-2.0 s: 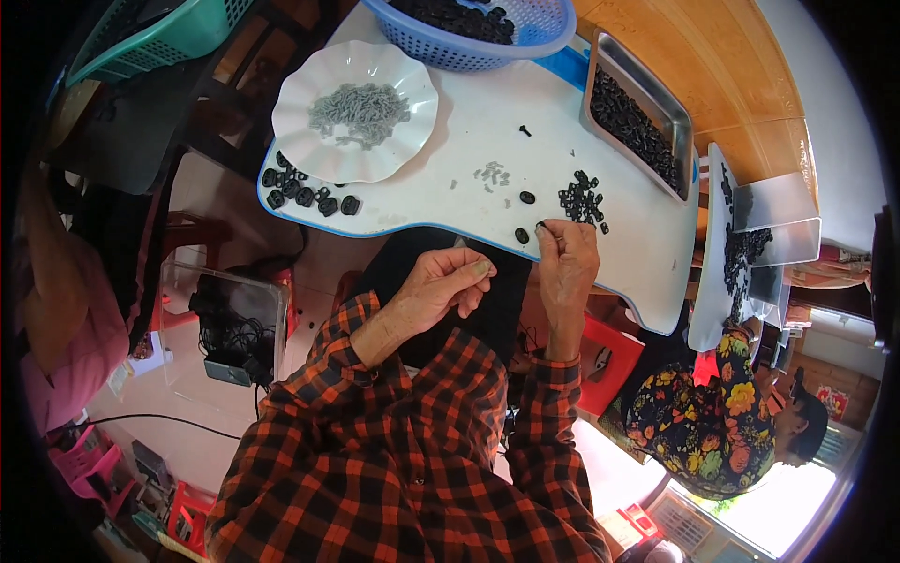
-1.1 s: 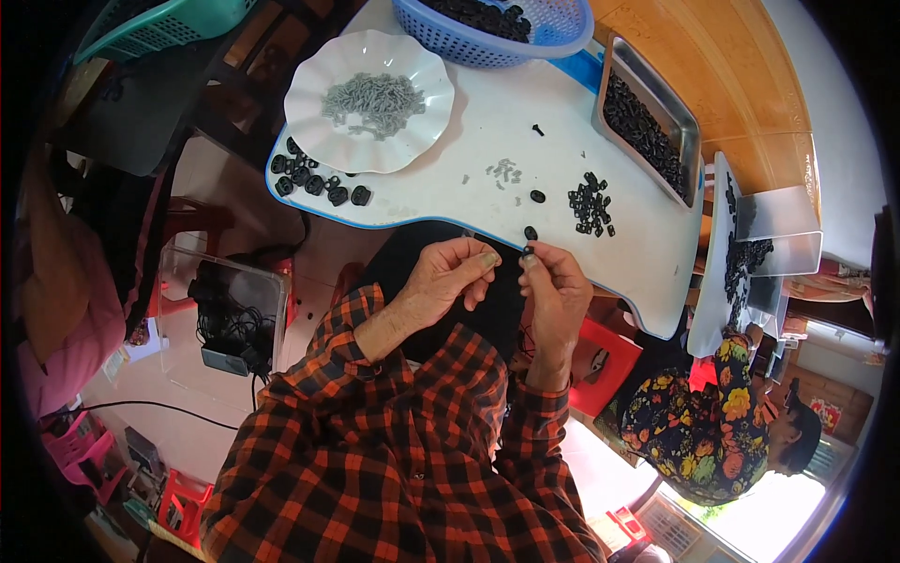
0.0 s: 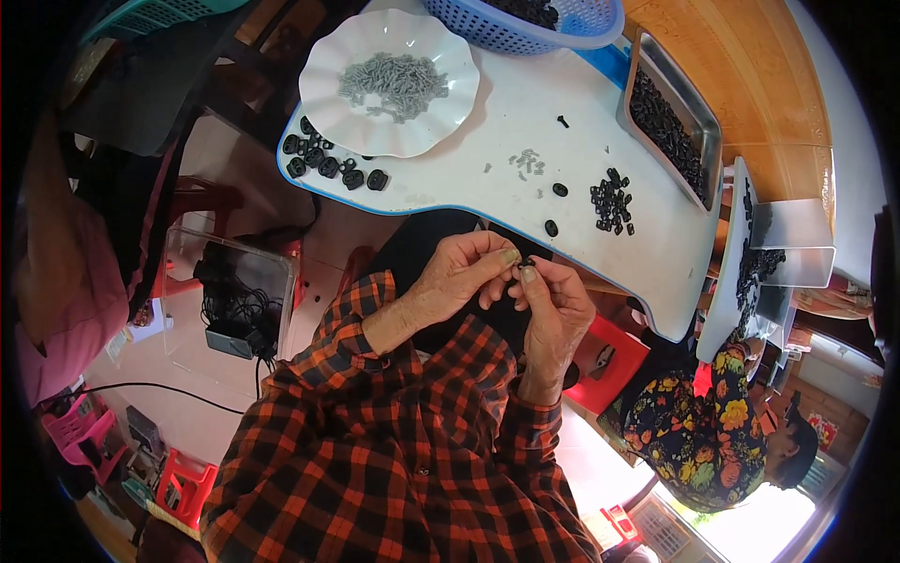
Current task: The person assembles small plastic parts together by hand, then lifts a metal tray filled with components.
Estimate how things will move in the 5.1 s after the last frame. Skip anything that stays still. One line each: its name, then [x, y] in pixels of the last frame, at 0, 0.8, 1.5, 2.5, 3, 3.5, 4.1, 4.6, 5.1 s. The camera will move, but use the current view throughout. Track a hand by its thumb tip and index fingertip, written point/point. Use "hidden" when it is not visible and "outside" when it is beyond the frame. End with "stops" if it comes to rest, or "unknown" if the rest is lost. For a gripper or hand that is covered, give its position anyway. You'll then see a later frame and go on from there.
left hand: [507, 251]/[516, 262] [509, 252]/[517, 265] [513, 264]/[512, 270] stops
right hand: [531, 272]/[533, 262] [528, 276]/[532, 263] [522, 281]/[526, 273] [526, 287]/[531, 272] [536, 288]/[539, 278] [533, 288]/[534, 277] [531, 285]/[535, 274] [533, 288]/[533, 275] [524, 288]/[530, 278]

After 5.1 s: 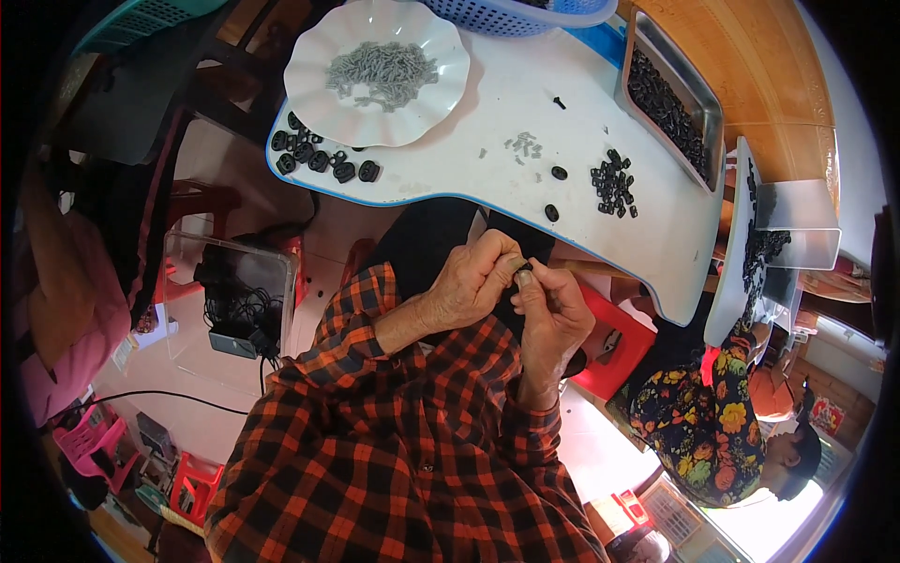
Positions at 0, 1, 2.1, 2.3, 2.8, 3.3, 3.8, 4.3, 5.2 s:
small black plastic clip: [526, 267] [524, 262] [551, 269] [551, 271] [568, 274] [569, 279] [568, 281] stops
black oval plastic cap: [551, 213] [551, 213] hidden hidden [559, 249] [553, 260] [552, 264] stops
left hand: [517, 256]/[514, 257] [516, 252]/[512, 255] [536, 225]/[544, 211] [538, 223]/[540, 210] [550, 250]/[568, 234] [540, 262]/[563, 243] [541, 262]/[560, 247] [545, 283]/[564, 257] [544, 280]/[561, 254]
right hand: [524, 277]/[530, 265] [528, 270]/[530, 257] [552, 277]/[554, 269] [553, 278]/[555, 271] [573, 283]/[577, 276] [571, 288]/[576, 280] [566, 292]/[574, 281] stops

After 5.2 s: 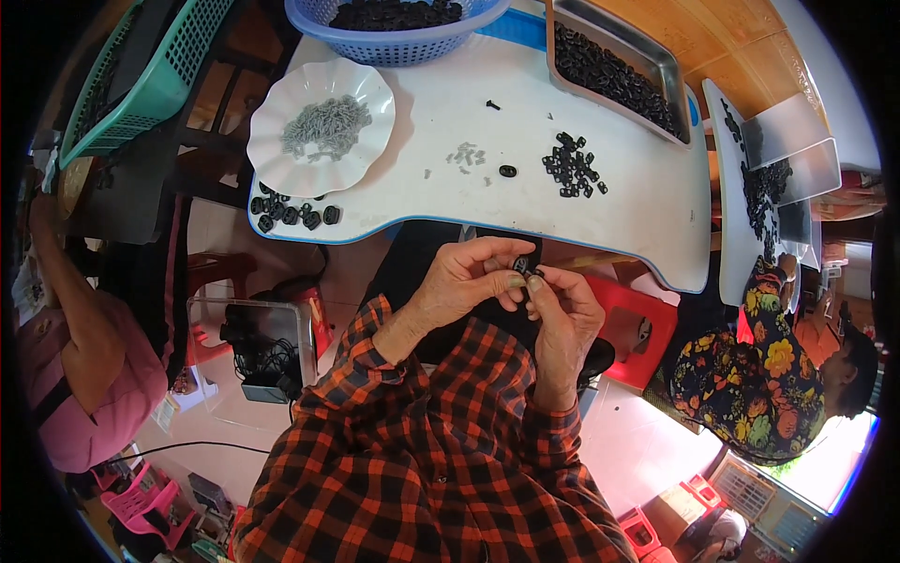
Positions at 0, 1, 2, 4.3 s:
black oval plastic cap: [522, 265] [523, 273] [520, 277] [519, 288]
left hand: [516, 277]/[528, 249] [519, 284]/[530, 261] [518, 291]/[529, 265] [517, 299]/[525, 280]
right hand: [537, 281]/[541, 272] [536, 282]/[536, 272] [531, 286]/[528, 278] [529, 293]/[529, 293]

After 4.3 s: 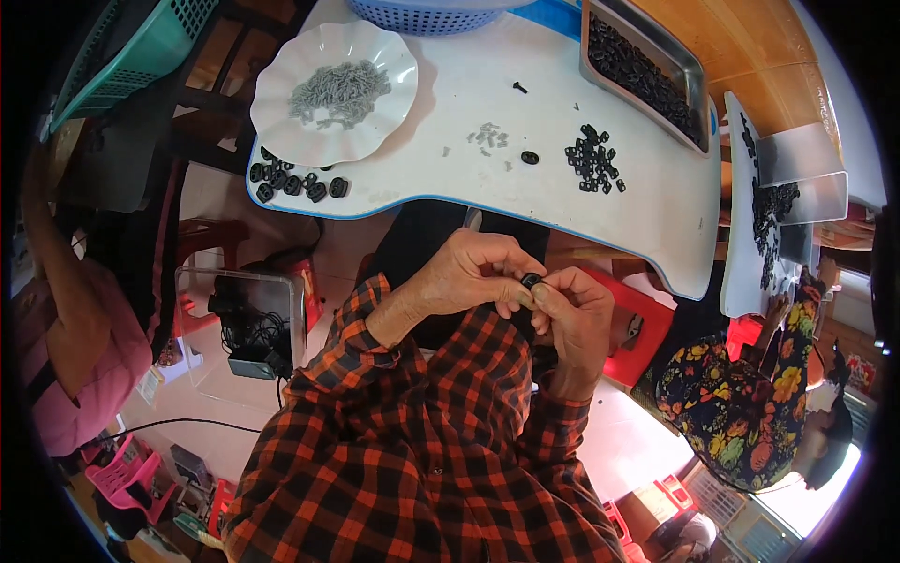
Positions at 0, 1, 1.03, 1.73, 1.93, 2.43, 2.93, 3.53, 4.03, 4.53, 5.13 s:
left hand: [528, 292]/[538, 273] [524, 291]/[536, 268] [524, 291]/[536, 267] [522, 289]/[535, 268] [522, 290]/[537, 268] [525, 299]/[536, 277] [520, 308]/[534, 290] [522, 314]/[532, 292] [523, 303]/[533, 283] [520, 280]/[531, 256] [518, 282]/[533, 257]
right hand: [540, 287]/[540, 286] [544, 286]/[539, 284] [544, 286]/[539, 284] [542, 285]/[537, 283] [539, 285]/[536, 284] [537, 288]/[539, 290] [533, 301]/[536, 301] [533, 304]/[536, 305] [535, 296]/[532, 300] [551, 289]/[545, 279] [558, 293]/[550, 277]

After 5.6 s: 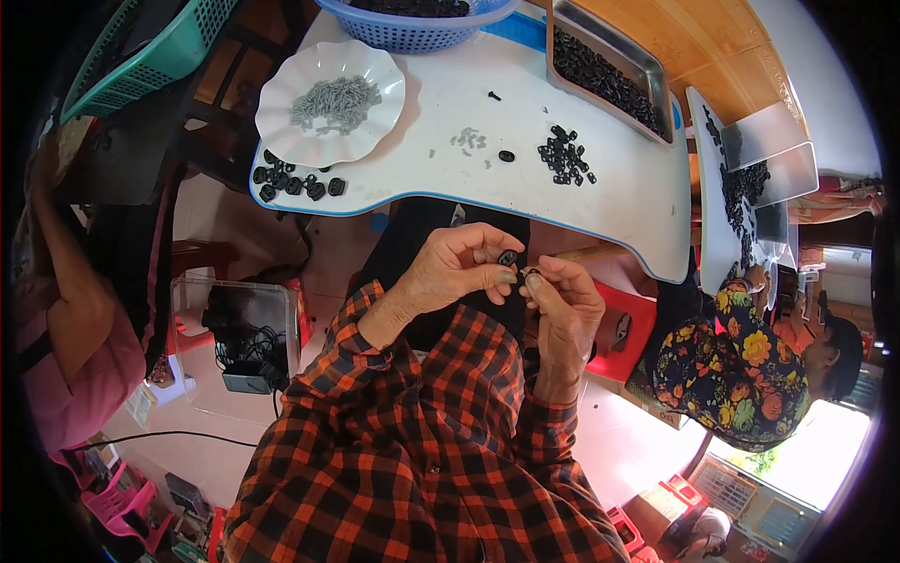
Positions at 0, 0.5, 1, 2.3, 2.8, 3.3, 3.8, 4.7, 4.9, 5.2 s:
right hand: [537, 281]/[545, 261] [532, 286]/[535, 264] [531, 278]/[533, 263] [525, 280]/[527, 265] stops

